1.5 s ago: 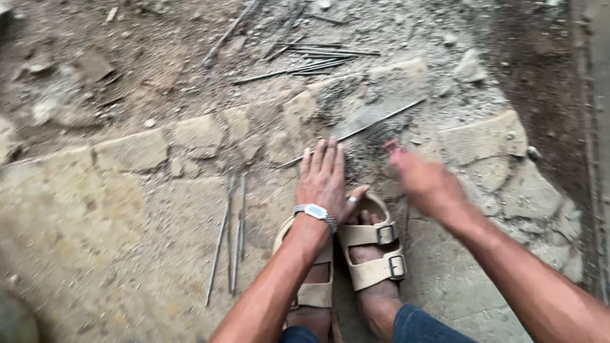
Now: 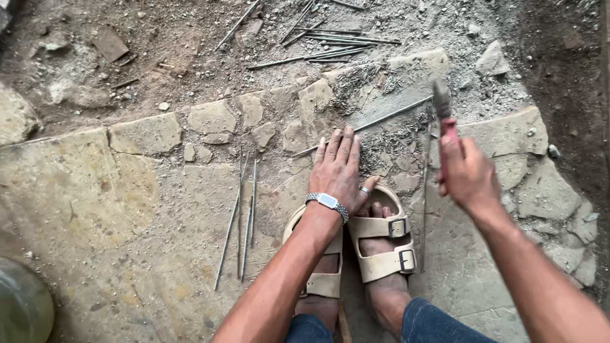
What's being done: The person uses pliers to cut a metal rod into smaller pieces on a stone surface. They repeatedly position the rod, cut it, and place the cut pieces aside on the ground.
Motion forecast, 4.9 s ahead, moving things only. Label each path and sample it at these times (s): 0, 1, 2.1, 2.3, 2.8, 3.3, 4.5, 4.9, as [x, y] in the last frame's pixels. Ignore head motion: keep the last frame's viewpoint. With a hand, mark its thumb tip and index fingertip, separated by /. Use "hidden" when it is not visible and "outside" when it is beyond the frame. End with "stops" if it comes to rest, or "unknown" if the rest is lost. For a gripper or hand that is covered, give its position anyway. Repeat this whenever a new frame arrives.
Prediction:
red-handled pliers: [446, 131] [384, 160] [424, 148] [431, 152] [402, 140] [370, 159] [371, 162] [393, 148]
thin metal rod: [364, 127] [366, 125] [369, 125] [374, 127] [374, 122] stops
left hand: [375, 177]/[353, 132] [375, 181]/[349, 134] [341, 147]/[338, 133] [322, 148]/[327, 141] [329, 140]/[325, 136] [345, 170]/[318, 139] stops
right hand: [446, 136]/[441, 156] [394, 170]/[405, 171] [434, 155]/[423, 174] [434, 156]/[426, 173] [403, 160]/[401, 168] [383, 167]/[391, 173] [382, 171]/[392, 180] [387, 168]/[394, 171]

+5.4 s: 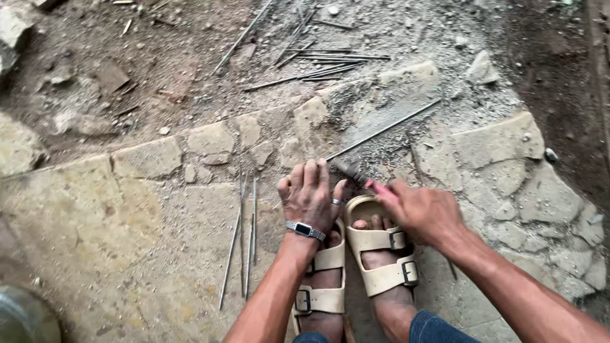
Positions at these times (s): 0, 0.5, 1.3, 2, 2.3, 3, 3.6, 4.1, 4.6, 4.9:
red-handled pliers: [372, 185] [418, 153] [401, 149] [416, 140] [410, 152] [420, 140] [416, 149] [412, 151] [467, 136] [436, 149]
thin metal rod: [367, 138] [365, 132] [354, 136] [357, 135] [366, 133] [362, 135] [360, 136] [356, 137] [326, 74] [303, 26]
left hand: [342, 183]/[321, 158] [339, 184]/[319, 161] [334, 182]/[318, 160] [327, 183]/[317, 162] [327, 159]/[326, 154] [331, 156]/[325, 152] [318, 164]/[320, 152] [316, 161]/[318, 152] [300, 80]/[283, 74] [327, 99]/[321, 96]
right hand: [386, 187]/[398, 190] [417, 164]/[412, 179] [413, 155]/[415, 171] [421, 147]/[418, 171] [416, 163]/[410, 181] [423, 157]/[413, 172] [418, 164]/[414, 172] [420, 158]/[411, 182] [446, 167]/[453, 165] [437, 171]/[449, 164]

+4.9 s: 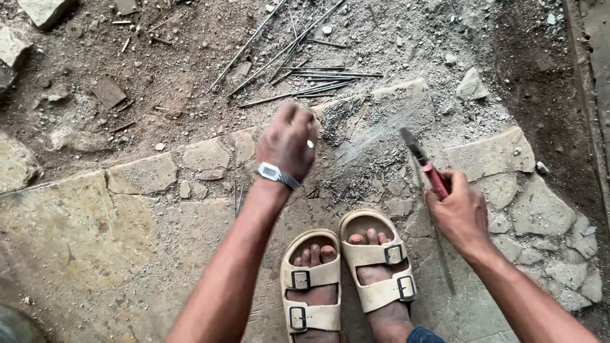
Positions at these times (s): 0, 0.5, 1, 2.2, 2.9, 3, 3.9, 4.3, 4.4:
red-handled pliers: [427, 168] [349, 167] [297, 175] [480, 160] [454, 170] [444, 177] [433, 167] [441, 160] [460, 161]
thin metal rod: [434, 224] [400, 202] [363, 177] [343, 158] [343, 176] [349, 181] [335, 171] [336, 160] [338, 161]
left hand: [313, 121]/[308, 118] [219, 142]/[230, 139] [191, 78]/[198, 81] [358, 195]/[341, 156] [370, 216]/[349, 170] [377, 218]/[352, 169] [366, 197]/[343, 157] [364, 193]/[344, 151] [364, 190]/[341, 152]
right hand: [430, 190]/[441, 183] [374, 174]/[384, 167] [305, 166]/[325, 159] [475, 188]/[472, 176] [457, 186]/[448, 201] [450, 184]/[447, 208] [445, 174]/[442, 197] [448, 171]/[435, 189] [457, 173]/[436, 180]

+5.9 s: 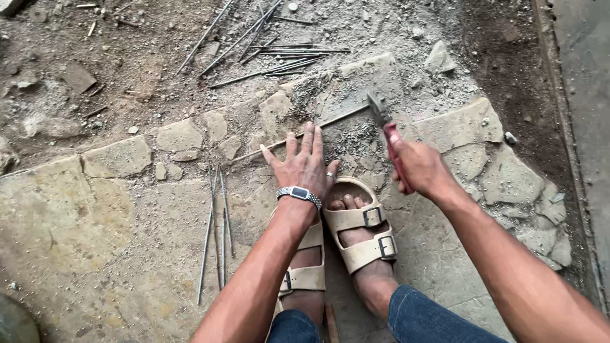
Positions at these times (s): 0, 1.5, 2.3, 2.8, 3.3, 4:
right hand: [402, 136]/[395, 160] [396, 136]/[390, 154] [391, 138]/[390, 163] [394, 140]/[386, 160] [398, 144]/[394, 161] [389, 139]/[386, 163]

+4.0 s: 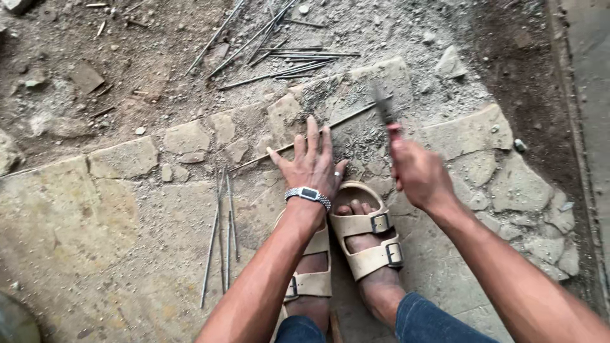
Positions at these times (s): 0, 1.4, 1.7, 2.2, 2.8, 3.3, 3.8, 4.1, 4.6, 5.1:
red-handled pliers: [394, 131] [398, 136] [405, 131] [386, 140] [398, 137] [382, 147] [403, 140] [397, 138] [392, 146] [391, 148]
thin metal rod: [313, 132] [312, 137] [315, 136] [321, 137] [317, 139] [322, 137] [320, 139] [332, 134] [326, 136] [332, 136]
left hand: [348, 165]/[328, 128] [369, 173]/[330, 131] [369, 174]/[334, 131] [372, 175]/[333, 134] [375, 180]/[338, 136] [375, 175]/[338, 135] [374, 175]/[341, 138] [373, 176]/[344, 132] [371, 176]/[344, 131] [368, 177]/[338, 131]
right hand: [398, 142]/[394, 166] [400, 148]/[399, 172] [411, 148]/[399, 165] [399, 147]/[402, 175] [401, 150]/[394, 168] [390, 159]/[389, 182] [408, 161]/[396, 170] [403, 157]/[398, 173] [400, 160]/[395, 179] [397, 161]/[397, 185]

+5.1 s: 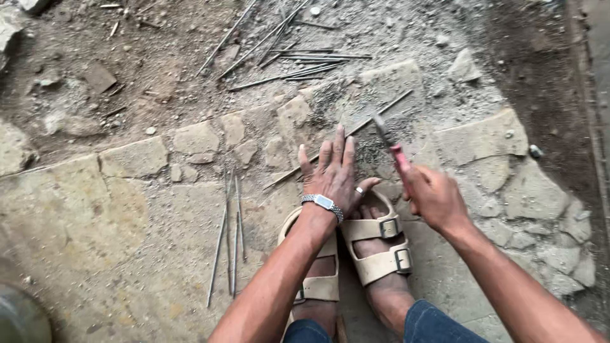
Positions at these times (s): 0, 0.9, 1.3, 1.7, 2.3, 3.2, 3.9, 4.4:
red-handled pliers: [396, 152] [405, 145] [400, 146] [383, 153] [402, 150] [398, 154] [381, 165] [398, 168]
left hand: [373, 181]/[344, 135] [371, 179]/[340, 139] [369, 178]/[342, 138] [370, 179]/[341, 140] [366, 171]/[339, 132] [329, 144]/[329, 140] [335, 141]/[328, 138] [335, 142]/[327, 138]
right hand: [403, 165]/[403, 190] [408, 157]/[398, 173] [403, 159]/[398, 180] [402, 164]/[397, 187] [417, 156]/[399, 180] [410, 165]/[403, 191] [396, 172]/[400, 201] [400, 174]/[391, 187]

